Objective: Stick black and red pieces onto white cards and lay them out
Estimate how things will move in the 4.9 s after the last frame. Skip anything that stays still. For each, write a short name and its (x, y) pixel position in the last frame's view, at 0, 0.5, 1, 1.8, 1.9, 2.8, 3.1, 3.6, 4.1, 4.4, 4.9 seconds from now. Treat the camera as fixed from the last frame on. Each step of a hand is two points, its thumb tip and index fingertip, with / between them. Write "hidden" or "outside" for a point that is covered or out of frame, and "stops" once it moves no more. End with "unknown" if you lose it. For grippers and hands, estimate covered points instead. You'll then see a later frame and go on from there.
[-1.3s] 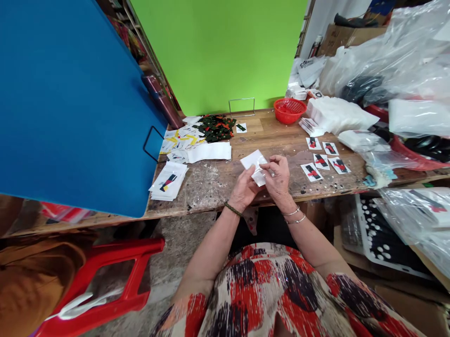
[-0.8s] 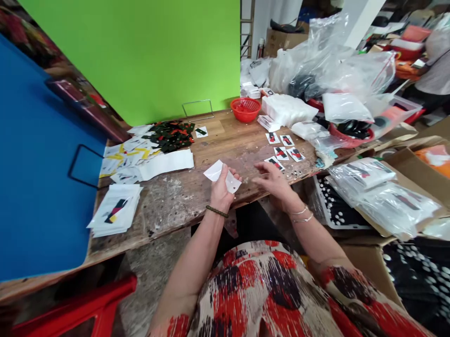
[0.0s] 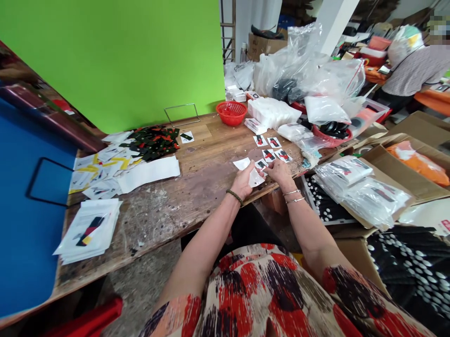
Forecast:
small white plastic pouch: (248, 171) (248, 172) (235, 171) (214, 172) (215, 171) (220, 172) (220, 175) (215, 176) (220, 178) (227, 181) (208, 191)
white card with black and red pieces: (262, 167) (262, 165) (263, 161) (236, 187) (235, 187) (233, 183) (232, 182) (226, 181) (227, 181) (229, 182) (208, 194)
left hand: (253, 161)/(258, 166) (256, 160)/(257, 166) (240, 158)/(242, 163) (215, 156)/(221, 159) (217, 156)/(222, 159) (226, 162)/(228, 158) (224, 164)/(227, 161) (219, 166)/(223, 162) (221, 167)/(225, 166) (220, 171)/(225, 172) (208, 187)/(203, 189)
right hand: (265, 169)/(269, 168) (266, 171)/(267, 168) (260, 163)/(264, 164) (235, 189)/(240, 185) (234, 189)/(239, 185) (232, 184)/(241, 181) (230, 183)/(240, 175) (229, 182)/(240, 172) (231, 178)/(236, 178) (231, 180)/(246, 179) (222, 174)/(223, 177)

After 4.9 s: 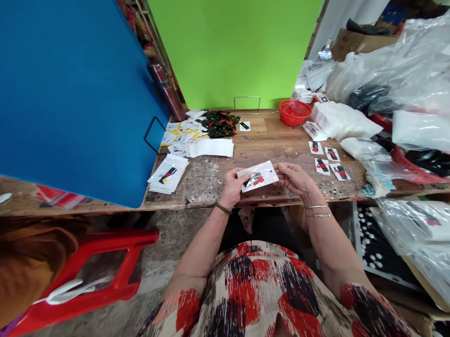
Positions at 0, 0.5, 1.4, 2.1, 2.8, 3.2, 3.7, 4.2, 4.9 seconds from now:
small white plastic pouch: (258, 176) (238, 177) (172, 169) (171, 171) (163, 174) stops
small white plastic pouch: hidden hidden hidden hidden (233, 163) (257, 163) (262, 164) (270, 163) (268, 168)
white card with black and red pieces: (255, 179) (238, 182) (172, 171) (171, 171) (163, 174) stops
left hand: (256, 173)/(249, 174) (244, 171)/(242, 170) (166, 159)/(167, 157) (181, 173)/(170, 157) (236, 160)/(231, 153) (252, 169)/(233, 156) (264, 171)/(260, 175) (248, 163)/(244, 151) (268, 170)/(265, 173)
right hand: (274, 166)/(271, 169) (243, 172)/(249, 175) (226, 157)/(225, 149) (222, 150)/(224, 152) (242, 168)/(245, 167) (267, 171)/(270, 175) (259, 176)/(263, 180) (265, 170)/(268, 172) (264, 173)/(269, 178)

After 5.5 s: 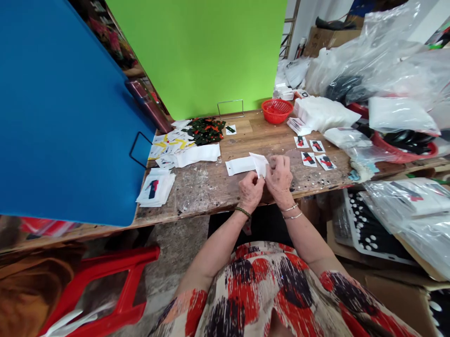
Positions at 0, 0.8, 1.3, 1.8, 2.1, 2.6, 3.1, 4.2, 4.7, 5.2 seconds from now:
small white plastic pouch: (259, 165) (263, 168) (252, 157) (248, 158) (242, 157) (242, 160) (249, 161) (254, 166) (253, 167) (255, 169)
white card with black and red pieces: (301, 141) (301, 141) (299, 142) (295, 138) (275, 149) (262, 172) (264, 170) (261, 172) stops
left hand: (262, 178)/(261, 184) (265, 158)/(265, 159) (260, 148)/(259, 151) (254, 148)/(253, 150) (246, 147)/(246, 147) (243, 148)/(246, 150) (251, 149)/(252, 149) (258, 158)/(257, 155) (258, 160)/(260, 156) (258, 161)/(261, 158)
right hand: (269, 168)/(268, 163) (273, 176)/(270, 162) (296, 144)/(307, 137) (295, 143)/(299, 136) (273, 149)/(276, 148) (260, 173)/(265, 172) (265, 170)/(271, 169) (264, 171)/(267, 170) stops

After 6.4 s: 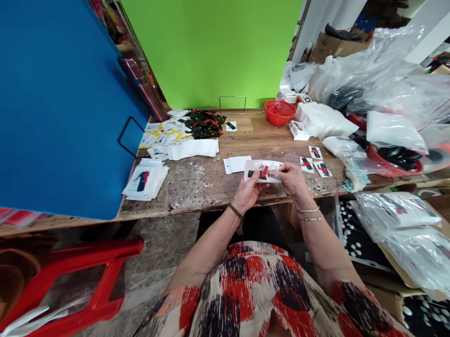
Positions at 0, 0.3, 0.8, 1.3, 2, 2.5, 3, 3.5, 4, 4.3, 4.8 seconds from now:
small white plastic pouch: (264, 171) (263, 175) (252, 187) (228, 194) (213, 188) (187, 181) stops
small white plastic pouch: (236, 164) (236, 164) (236, 164) (236, 164) (236, 164) (238, 164) (247, 154) (248, 165) (254, 167) (255, 167) (259, 164)
white card with black and red pieces: (262, 172) (261, 177) (250, 189) (228, 196) (213, 191) (188, 183) stops
left hand: (262, 168)/(261, 169) (262, 171)/(260, 169) (254, 176)/(253, 179) (228, 176)/(226, 182) (210, 174)/(209, 180) (215, 164)/(216, 159) (243, 167)/(245, 159) (256, 174)/(251, 170) (253, 173)/(251, 174) stops
right hand: (268, 173)/(280, 173) (265, 176)/(279, 168) (253, 172)/(260, 172) (227, 181)/(237, 183) (223, 177)/(227, 179) (244, 167)/(242, 161) (243, 164)/(245, 161) (253, 175)/(255, 178) (249, 177)/(253, 179) stops

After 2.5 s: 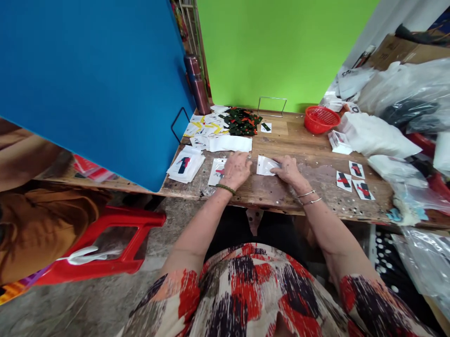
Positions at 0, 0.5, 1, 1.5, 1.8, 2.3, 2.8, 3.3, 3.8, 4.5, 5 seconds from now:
small white plastic pouch: (268, 166) (282, 157) (282, 169) (289, 171) (289, 172) (293, 170) (295, 168) (282, 177) (301, 177) (310, 163) (296, 162)
left hand: (247, 162)/(249, 157) (274, 170)/(278, 162) (288, 180)/(282, 175) (285, 178)/(282, 179) (282, 177)/(281, 179) (282, 176)/(280, 177) (283, 178)/(284, 181) (283, 166)/(290, 169) (304, 169)/(307, 174) (315, 160)/(316, 161) (301, 157)/(301, 159)
right hand: (273, 170)/(271, 164) (276, 167)/(277, 164) (284, 179)/(285, 183) (280, 180)/(283, 184) (279, 180)/(282, 184) (280, 178)/(283, 182) (292, 179)/(289, 178) (291, 180)/(287, 176) (305, 188)/(307, 177) (350, 172)/(356, 168) (347, 167)/(353, 166)

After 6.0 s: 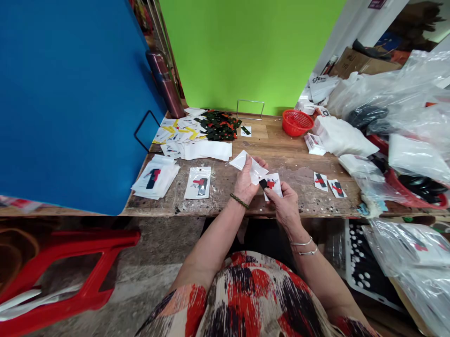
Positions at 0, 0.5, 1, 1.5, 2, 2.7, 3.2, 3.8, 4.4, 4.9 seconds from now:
small white plastic pouch: (249, 167) (255, 169) (260, 171) (262, 173) (263, 174) (266, 176) (265, 177) (268, 181) (281, 189) (259, 194)
white card with black and red pieces: (271, 185) (272, 191) (276, 192) (276, 192) (278, 191) (277, 190) (275, 188) (273, 188) (280, 191) (258, 200)
left hand: (249, 155)/(254, 157) (257, 156)/(261, 159) (262, 160)/(267, 162) (269, 163)/(271, 164) (267, 164)/(272, 164) (273, 167)/(274, 166) (267, 166)/(272, 167) (269, 173)/(277, 171) (279, 181)/(274, 181) (258, 192)/(253, 189)
right hand: (265, 188)/(271, 187) (267, 193)/(269, 189) (273, 195)/(274, 192) (271, 194)/(273, 193) (273, 196)/(275, 190) (272, 190)/(280, 189) (272, 189)/(280, 190) (278, 189)/(282, 193) (279, 194)/(288, 192) (265, 188)/(270, 191)

